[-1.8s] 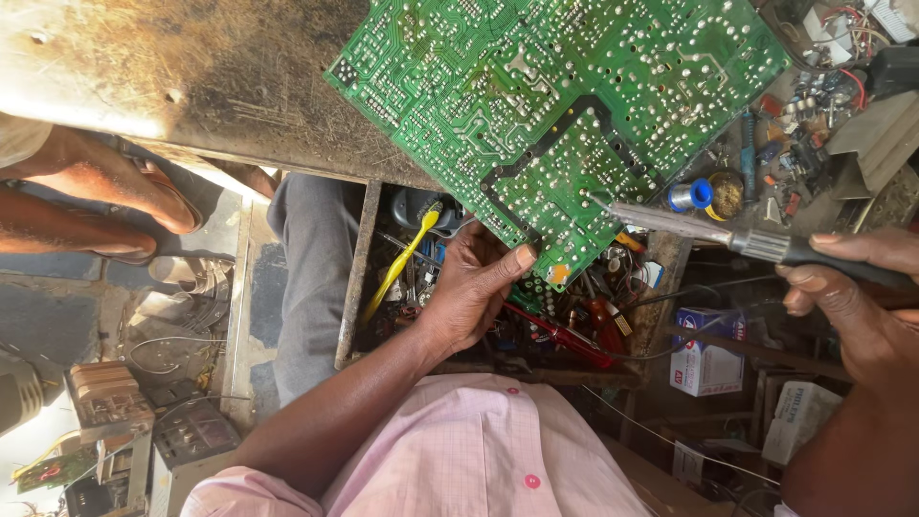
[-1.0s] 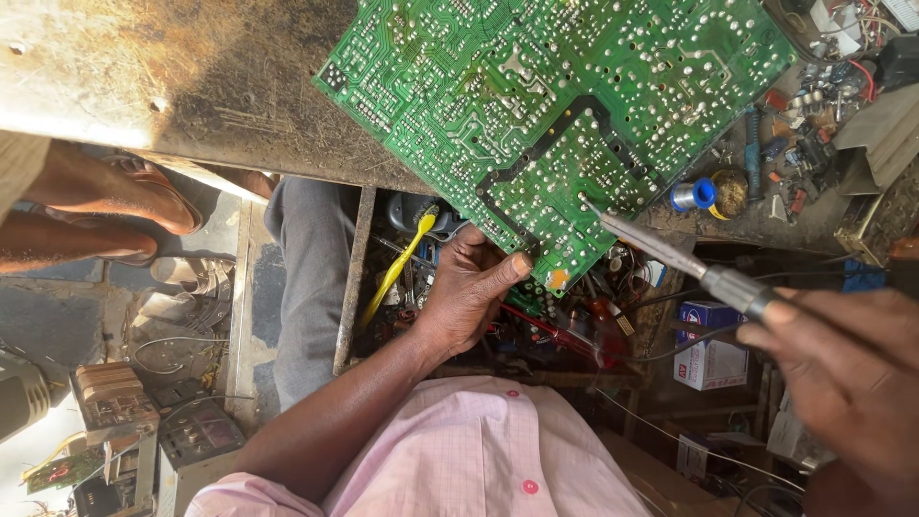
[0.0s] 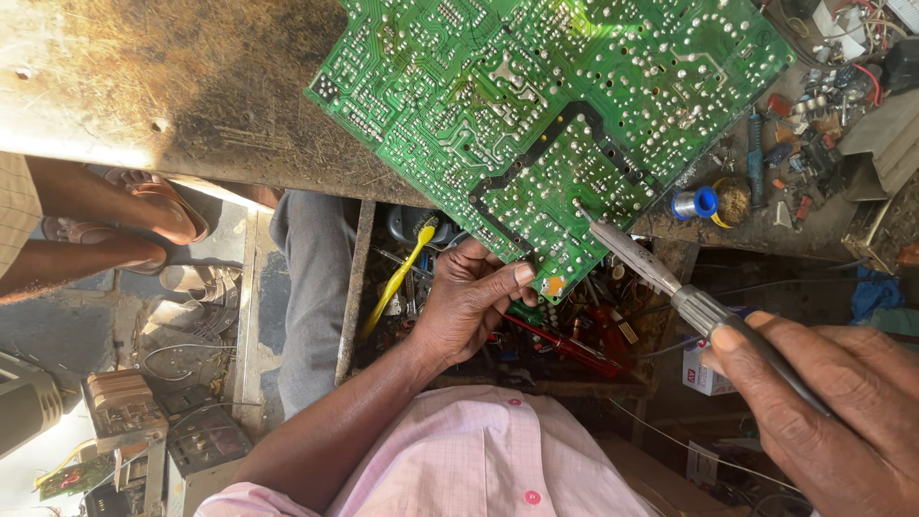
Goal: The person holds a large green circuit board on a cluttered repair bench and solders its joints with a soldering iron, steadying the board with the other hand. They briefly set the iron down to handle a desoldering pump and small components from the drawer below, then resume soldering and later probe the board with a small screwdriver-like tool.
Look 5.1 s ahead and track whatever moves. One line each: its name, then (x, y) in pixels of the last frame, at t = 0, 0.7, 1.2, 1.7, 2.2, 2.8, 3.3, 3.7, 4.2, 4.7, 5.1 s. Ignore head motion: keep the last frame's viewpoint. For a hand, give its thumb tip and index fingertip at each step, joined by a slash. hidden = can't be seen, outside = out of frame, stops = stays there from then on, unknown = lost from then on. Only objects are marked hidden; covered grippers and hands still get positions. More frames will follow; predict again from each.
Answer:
right hand: (738, 387)/(713, 342) (738, 404)/(713, 349) (726, 407)/(709, 344) (720, 405)/(695, 345) (719, 408)/(696, 350) (721, 408)/(702, 351) (716, 409)/(699, 346) (706, 430)/(697, 349) (721, 386)/(706, 342) (716, 385)/(704, 342) (711, 383)/(704, 341)

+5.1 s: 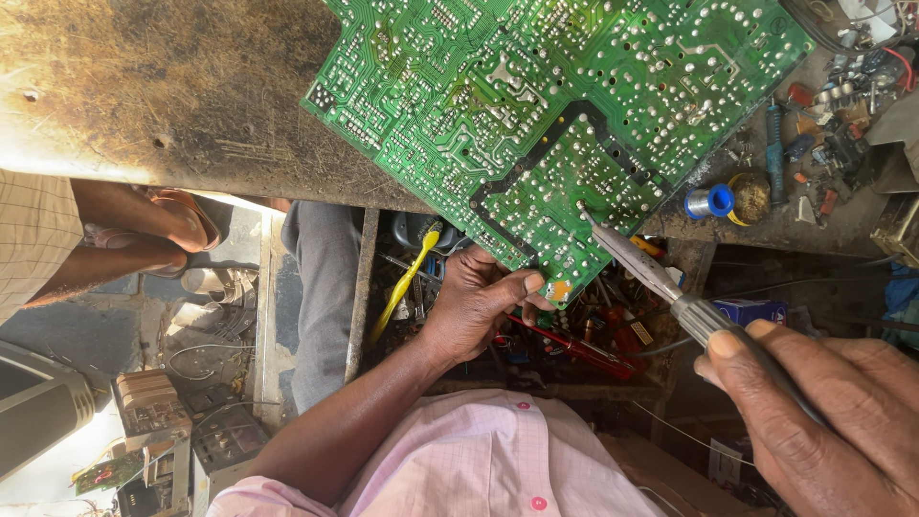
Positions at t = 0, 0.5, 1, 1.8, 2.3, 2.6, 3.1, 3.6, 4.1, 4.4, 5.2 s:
right hand: (722, 394)/(711, 352) (717, 395)/(709, 352) (709, 394)/(712, 350) (709, 400)/(703, 351) (714, 404)/(699, 356) (708, 404)/(692, 356) (714, 405)/(699, 353) (715, 408)/(700, 357) (712, 404)/(701, 358) (701, 394)/(702, 351) (693, 400)/(697, 356)

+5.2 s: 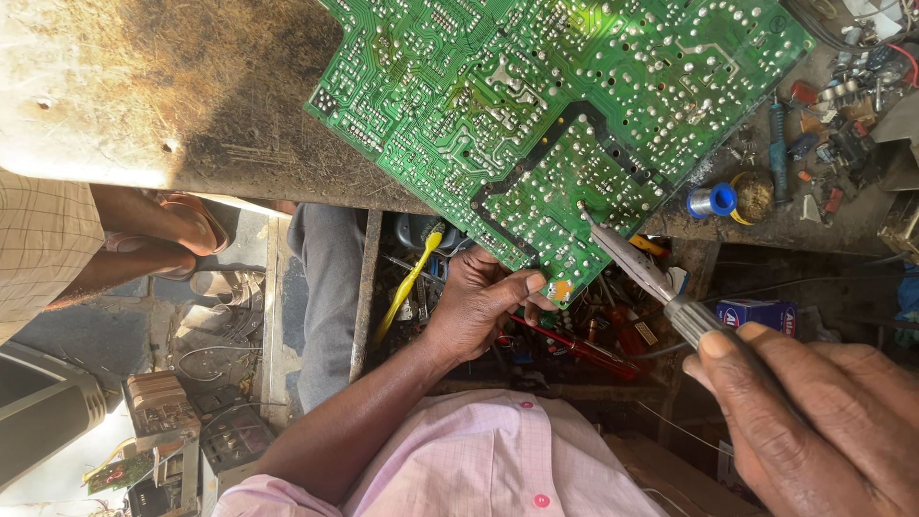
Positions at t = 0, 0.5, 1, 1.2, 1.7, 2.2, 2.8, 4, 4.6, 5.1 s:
large green circuit board: (556, 89) (555, 89) (556, 90) (556, 90) (556, 91) (557, 90) (557, 90) (552, 82) (538, 138) (537, 145)
soldering iron: (684, 313) (681, 314) (681, 312) (684, 310) (682, 312) (684, 312) (685, 317) (691, 319) (664, 359) (665, 362)
left hand: (536, 280)/(539, 265) (537, 280)/(540, 265) (538, 280)/(541, 267) (538, 280)/(539, 267) (538, 280)/(540, 267) (539, 280)/(540, 267) (540, 282)/(540, 266) (547, 278)/(556, 295) (515, 304)/(516, 262) (486, 281)/(515, 236)
right hand: (695, 395)/(697, 351) (697, 389)/(697, 345) (694, 383)/(696, 341) (694, 385)/(702, 342) (691, 386)/(699, 343) (692, 391)/(699, 342) (695, 391)/(703, 344) (715, 395)/(723, 343) (698, 435)/(697, 378) (701, 446)/(703, 390)

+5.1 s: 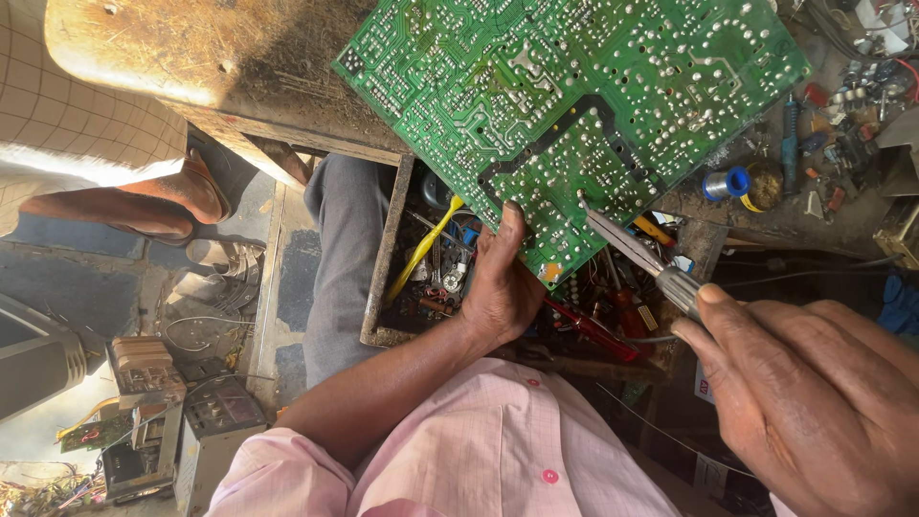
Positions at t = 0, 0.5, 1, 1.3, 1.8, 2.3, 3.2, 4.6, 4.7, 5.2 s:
large green circuit board: (570, 82) (560, 97) (553, 105) (553, 102) (555, 105) (556, 103) (560, 107) stops
soldering iron: (676, 286) (665, 310) (640, 321) (636, 319) (635, 323) (634, 329) (635, 332) (695, 303) stops
left hand: (508, 210)/(536, 180) (483, 221)/(520, 193) (442, 224)/(499, 181) (450, 229)/(501, 182) (467, 211)/(528, 184) (486, 206)/(540, 194) (493, 210)/(546, 201) (492, 219)/(534, 200) (491, 221)/(534, 203) (506, 238)/(528, 210)
right hand: (705, 365)/(713, 307) (686, 389)/(697, 322) (658, 396)/(670, 346) (650, 388)/(665, 339) (651, 394)/(653, 341) (642, 413)/(649, 354) (639, 416)/(645, 358) (727, 317)/(723, 311) (726, 317)/(719, 315) (732, 315)/(737, 310)

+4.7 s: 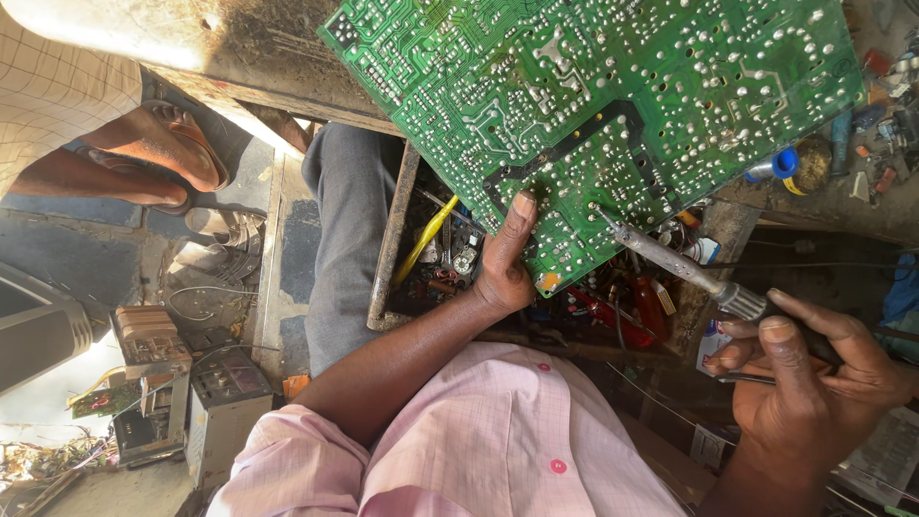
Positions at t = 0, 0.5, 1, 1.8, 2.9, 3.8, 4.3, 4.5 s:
soldering iron: (737, 299) (743, 296) (750, 288) (753, 279) (756, 274) (797, 230) (807, 213) (807, 212)
left hand: (513, 202)/(560, 181) (529, 221)/(553, 189) (538, 227)/(546, 193) (542, 230)/(540, 195) (534, 221)/(557, 190) (524, 211)/(562, 190) (525, 215)/(561, 192) (534, 226)/(553, 188)
right hand: (773, 317)/(764, 314) (777, 312)/(783, 307) (795, 305)/(792, 299) (790, 293)/(796, 283) (793, 290)/(789, 274) (857, 238)/(857, 226) (866, 224)/(869, 211) (864, 218)/(866, 203)

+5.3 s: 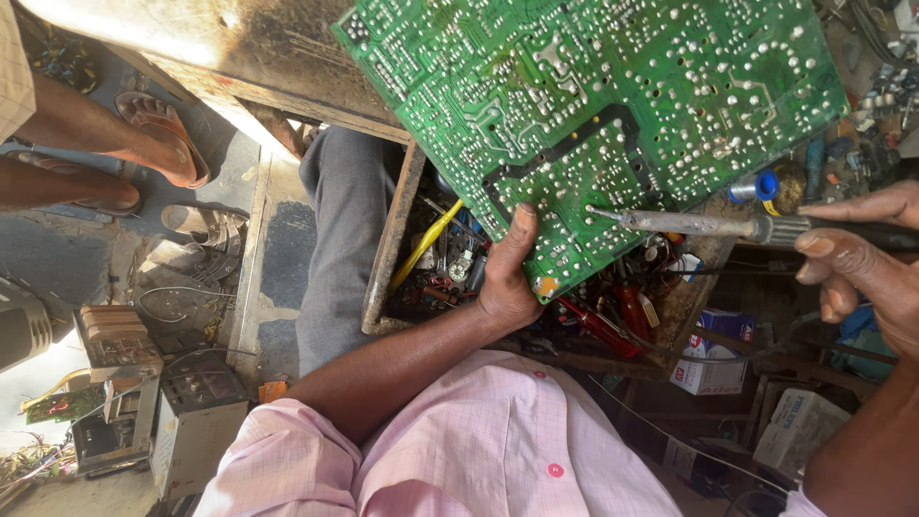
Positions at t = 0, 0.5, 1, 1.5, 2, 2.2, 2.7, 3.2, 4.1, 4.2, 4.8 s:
large green circuit board: (592, 79) (590, 78) (593, 79) (591, 81) (590, 81) (590, 80) (585, 60) (592, 46) (604, 46) (604, 46) (596, 45)
soldering iron: (773, 230) (774, 227) (773, 214) (771, 235) (765, 243) (759, 239) (755, 216) (763, 190) (760, 181) (759, 181) (751, 205)
left hand: (517, 206)/(566, 196) (518, 211)/(565, 196) (529, 208)/(572, 200) (531, 201)/(562, 187) (526, 208)/(556, 191) (531, 202)/(555, 184) (506, 197)/(545, 165) (492, 165)/(543, 135) (535, 166)/(555, 153) (538, 165)/(551, 150) (539, 162)/(542, 147)
right hand: (820, 238)/(827, 225) (828, 239)/(812, 241) (826, 222)/(812, 219) (834, 249)/(811, 253) (827, 265)/(804, 259) (820, 262)/(804, 240) (796, 224)/(809, 217) (804, 190)/(816, 185) (802, 181)/(807, 170) (801, 183)/(805, 173) (798, 218)/(808, 197)

